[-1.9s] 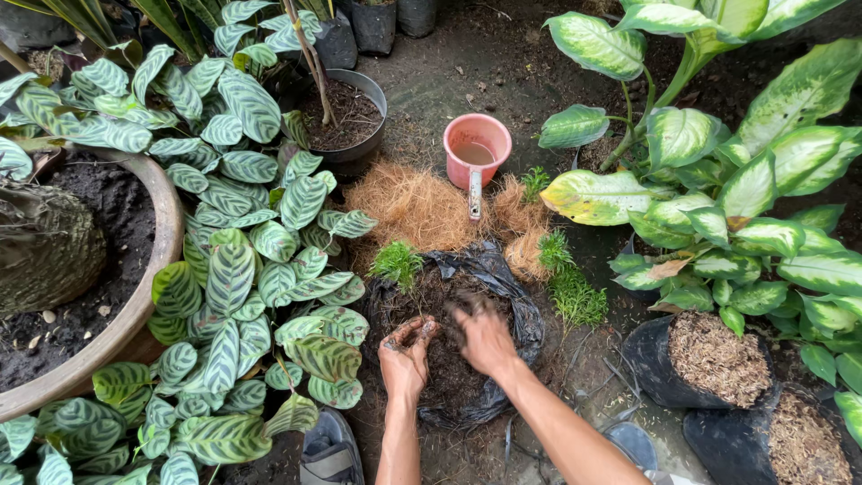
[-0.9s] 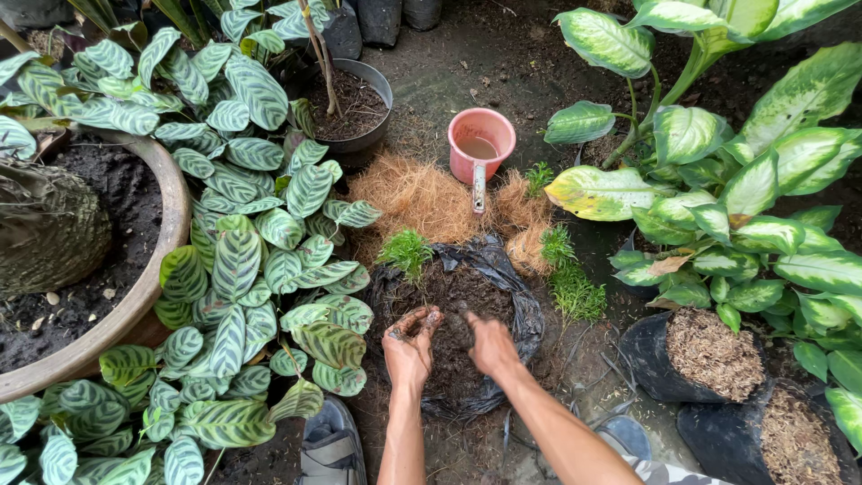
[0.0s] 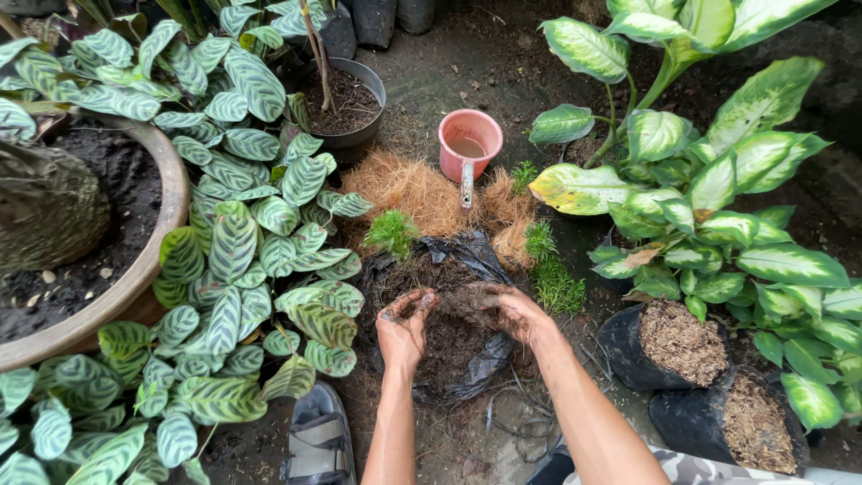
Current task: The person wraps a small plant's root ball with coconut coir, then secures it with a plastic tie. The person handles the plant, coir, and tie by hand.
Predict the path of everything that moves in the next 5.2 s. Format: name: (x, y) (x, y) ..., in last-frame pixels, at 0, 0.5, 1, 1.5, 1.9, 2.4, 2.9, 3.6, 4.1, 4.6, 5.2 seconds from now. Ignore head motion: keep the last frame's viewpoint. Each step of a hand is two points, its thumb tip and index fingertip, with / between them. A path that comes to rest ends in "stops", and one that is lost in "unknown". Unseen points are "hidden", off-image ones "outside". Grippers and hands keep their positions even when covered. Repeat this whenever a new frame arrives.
small green seedling with muddy root ball: (399, 256) (431, 227) (461, 230) (473, 191) (439, 203) (438, 222) (453, 208) (467, 206) (475, 217) (464, 200) (461, 199)
left hand: (426, 305)/(424, 295) (435, 296)/(441, 276) (467, 298)/(465, 286) (468, 249)/(482, 235) (462, 279)/(463, 243) (465, 285)/(459, 263) (450, 281)/(454, 254) (452, 309)/(458, 292) (477, 309)/(483, 288) (460, 292)/(452, 271) (467, 297)/(466, 266)
right hand: (491, 300)/(474, 288) (501, 305)/(486, 288) (492, 291)/(479, 279) (513, 257)/(511, 259) (510, 254)/(516, 267) (473, 290)/(461, 275) (482, 280)/(467, 261) (483, 277)/(472, 260) (504, 260)/(466, 255) (517, 244)/(473, 244) (488, 260)/(488, 251)

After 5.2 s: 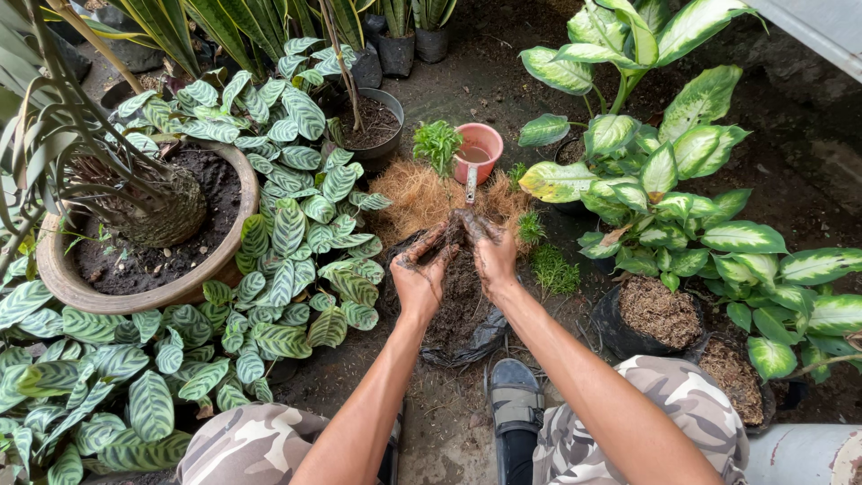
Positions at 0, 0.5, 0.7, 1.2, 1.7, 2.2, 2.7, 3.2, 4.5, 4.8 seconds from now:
small green seedling with muddy root ball: (443, 182) (475, 181) (474, 185) (451, 199) (447, 207) (432, 204) (441, 207) (436, 206) (450, 211) (446, 208)
left hand: (445, 252)/(445, 229) (463, 256)/(442, 234) (468, 270)/(454, 240) (442, 227)/(448, 210) (437, 241)/(445, 230) (434, 237)/(442, 226) (444, 236)/(446, 228) (440, 234)/(447, 228) (454, 234)/(454, 227) (449, 236)/(454, 221)
right hand: (470, 232)/(472, 227) (470, 240)/(469, 230) (472, 228)/(488, 225) (458, 251)/(460, 244) (451, 256)/(443, 266) (457, 259)/(463, 256) (449, 255)/(453, 261) (450, 254)/(453, 256) (458, 252)/(459, 256) (461, 252)/(462, 248)

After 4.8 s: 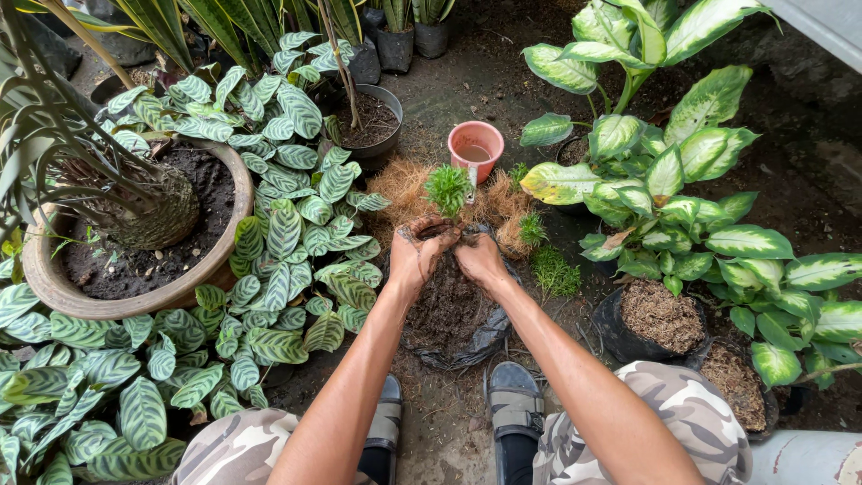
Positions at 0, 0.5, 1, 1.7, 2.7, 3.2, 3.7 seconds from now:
small green seedling with muddy root ball: (447, 209) (441, 214) (448, 218) (447, 232) (449, 215) stops
left hand: (450, 237)/(456, 223) (445, 241)/(447, 230) (460, 248)/(455, 240) (446, 259)/(451, 247) (453, 246)/(459, 236) (463, 245)/(462, 235) (445, 243)/(448, 234)
right hand: (462, 253)/(463, 249) (458, 262)/(451, 258) (459, 259)/(459, 262) (458, 271)/(460, 278) (460, 263)/(465, 264) (461, 264)/(466, 272) (463, 261)/(467, 271)

